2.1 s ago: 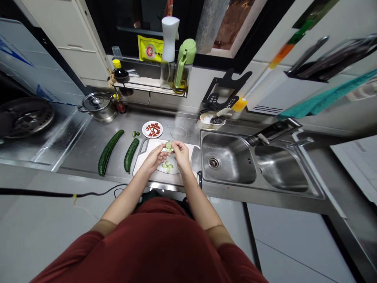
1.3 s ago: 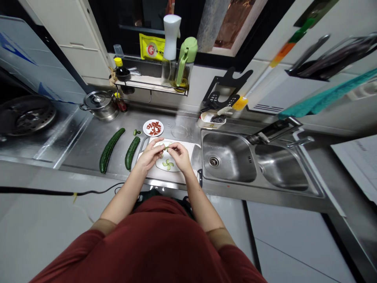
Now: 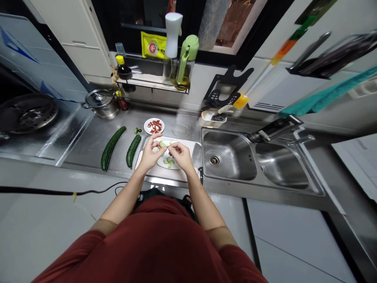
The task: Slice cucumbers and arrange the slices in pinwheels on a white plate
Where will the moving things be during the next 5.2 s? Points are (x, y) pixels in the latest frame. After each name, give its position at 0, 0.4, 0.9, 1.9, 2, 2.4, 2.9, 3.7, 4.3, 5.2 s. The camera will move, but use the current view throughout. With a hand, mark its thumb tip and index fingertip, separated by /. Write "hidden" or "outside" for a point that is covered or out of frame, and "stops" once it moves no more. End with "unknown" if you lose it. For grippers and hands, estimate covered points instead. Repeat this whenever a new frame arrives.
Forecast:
left hand: (167, 149)/(162, 135) (167, 148)/(164, 137) (166, 149)/(162, 138) (164, 150)/(163, 144) (163, 149)/(163, 145) (158, 149)/(160, 146) (157, 150)/(159, 147) (159, 152)/(160, 149) (160, 152)/(160, 149) (159, 154)/(164, 152)
right hand: (169, 147)/(169, 149) (169, 147)/(170, 149) (168, 147)/(169, 149) (167, 149)/(167, 150) (166, 150)/(166, 151) (164, 150)/(164, 151) (164, 150)/(164, 151) (165, 149)/(165, 150) (165, 150)/(165, 150) (187, 152)/(184, 153)

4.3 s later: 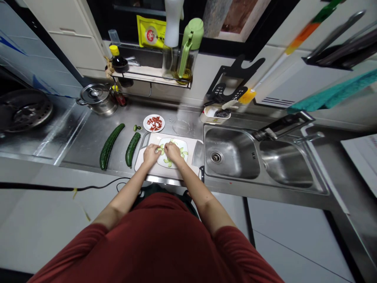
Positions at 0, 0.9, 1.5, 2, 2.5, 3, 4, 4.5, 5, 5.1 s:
left hand: (160, 151)/(160, 147) (159, 153)/(165, 151) (160, 151)/(164, 150) (154, 148)/(157, 141) (154, 155)/(152, 148) (157, 157)/(155, 152) (161, 159)/(158, 154) (160, 158)/(157, 151) (160, 160)/(157, 154) (160, 160)/(157, 154)
right hand: (166, 148)/(165, 148) (188, 151)/(185, 151) (190, 160)/(189, 160) (190, 164)/(190, 162) (187, 166)/(189, 162) (183, 164)/(186, 161) (185, 163)/(188, 160) (189, 162)/(191, 158) (185, 163)/(188, 160) (184, 163)/(187, 160)

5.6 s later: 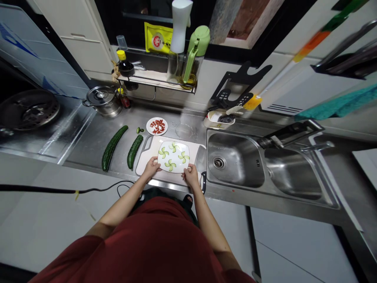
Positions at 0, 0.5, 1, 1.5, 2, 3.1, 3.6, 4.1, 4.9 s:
small red chili piece: hidden hidden hidden hidden hidden (176, 136) (176, 141) (176, 141) (173, 144)
left hand: (162, 165)/(159, 159) (159, 162)/(157, 155) (151, 132)/(152, 129) (153, 128)/(153, 129) (155, 126)/(155, 128) (175, 137)/(173, 136) (175, 143)/(175, 143) (174, 142)/(175, 141) (171, 145)/(172, 143)
right hand: (185, 169)/(188, 166) (185, 168)/(188, 165) (186, 158)/(187, 155) (186, 159)/(186, 157) (187, 160)/(187, 158) (180, 136)/(178, 135) (177, 142)/(177, 142) (177, 142)/(177, 144) (178, 146)/(177, 147)

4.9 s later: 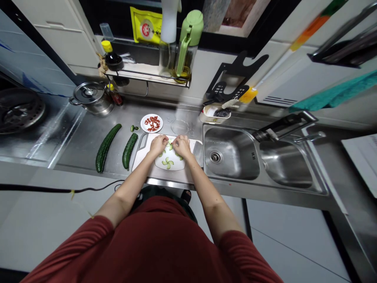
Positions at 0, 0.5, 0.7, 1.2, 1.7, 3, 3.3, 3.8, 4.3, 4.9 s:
left hand: (167, 142)/(168, 141) (167, 143)/(168, 142) (168, 143)/(169, 143) (169, 143)/(169, 143) (169, 143)/(169, 143) (167, 140)/(168, 140) (156, 130)/(157, 129) (144, 125)/(146, 124) (145, 124)/(147, 124) (152, 122)/(153, 121)
right hand: (174, 143)/(174, 144) (173, 144)/(173, 145) (173, 144)/(173, 145) (172, 144)/(172, 145) (175, 143)/(174, 143) (176, 147)/(175, 147) (180, 154)/(178, 155) (189, 158)/(187, 159) stops

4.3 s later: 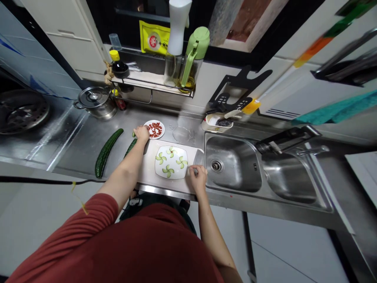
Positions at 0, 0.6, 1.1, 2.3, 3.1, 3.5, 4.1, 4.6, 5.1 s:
small red chili piece: hidden (154, 127) (163, 135) (177, 155) (179, 157) (178, 162) (181, 162) stops
left hand: (147, 130)/(149, 129) (154, 129)/(155, 128) (165, 136)/(162, 133) (178, 158)/(177, 153) (177, 159)/(177, 155) (176, 164)/(177, 163) (178, 165)/(181, 162) stops
right hand: (192, 168)/(190, 169) (191, 166)/(189, 167) (189, 163)/(187, 164) (180, 157)/(177, 157) (184, 158)/(182, 158) (186, 160)/(184, 161) stops

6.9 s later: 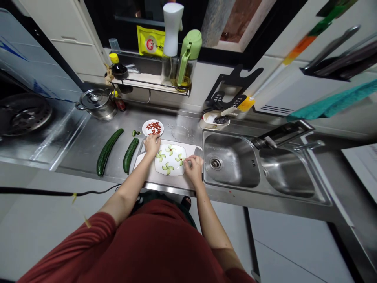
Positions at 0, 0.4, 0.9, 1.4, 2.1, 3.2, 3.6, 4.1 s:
small red chili piece: hidden hidden hidden hidden (147, 122) (168, 141) (168, 145) (168, 146)
left hand: (159, 139)/(160, 136) (146, 131)/(146, 129) (145, 127)/(146, 127) (147, 126)/(148, 126) (148, 123)/(148, 122) (168, 142)/(168, 138) (167, 145)/(168, 140) (168, 147)/(169, 142)
right hand: (186, 161)/(185, 162) (185, 162)/(185, 163) (188, 163)/(187, 164) (188, 162)/(187, 163) (187, 160)/(186, 162) (173, 144)/(171, 145) (171, 146)/(169, 147) (170, 148)/(169, 149)

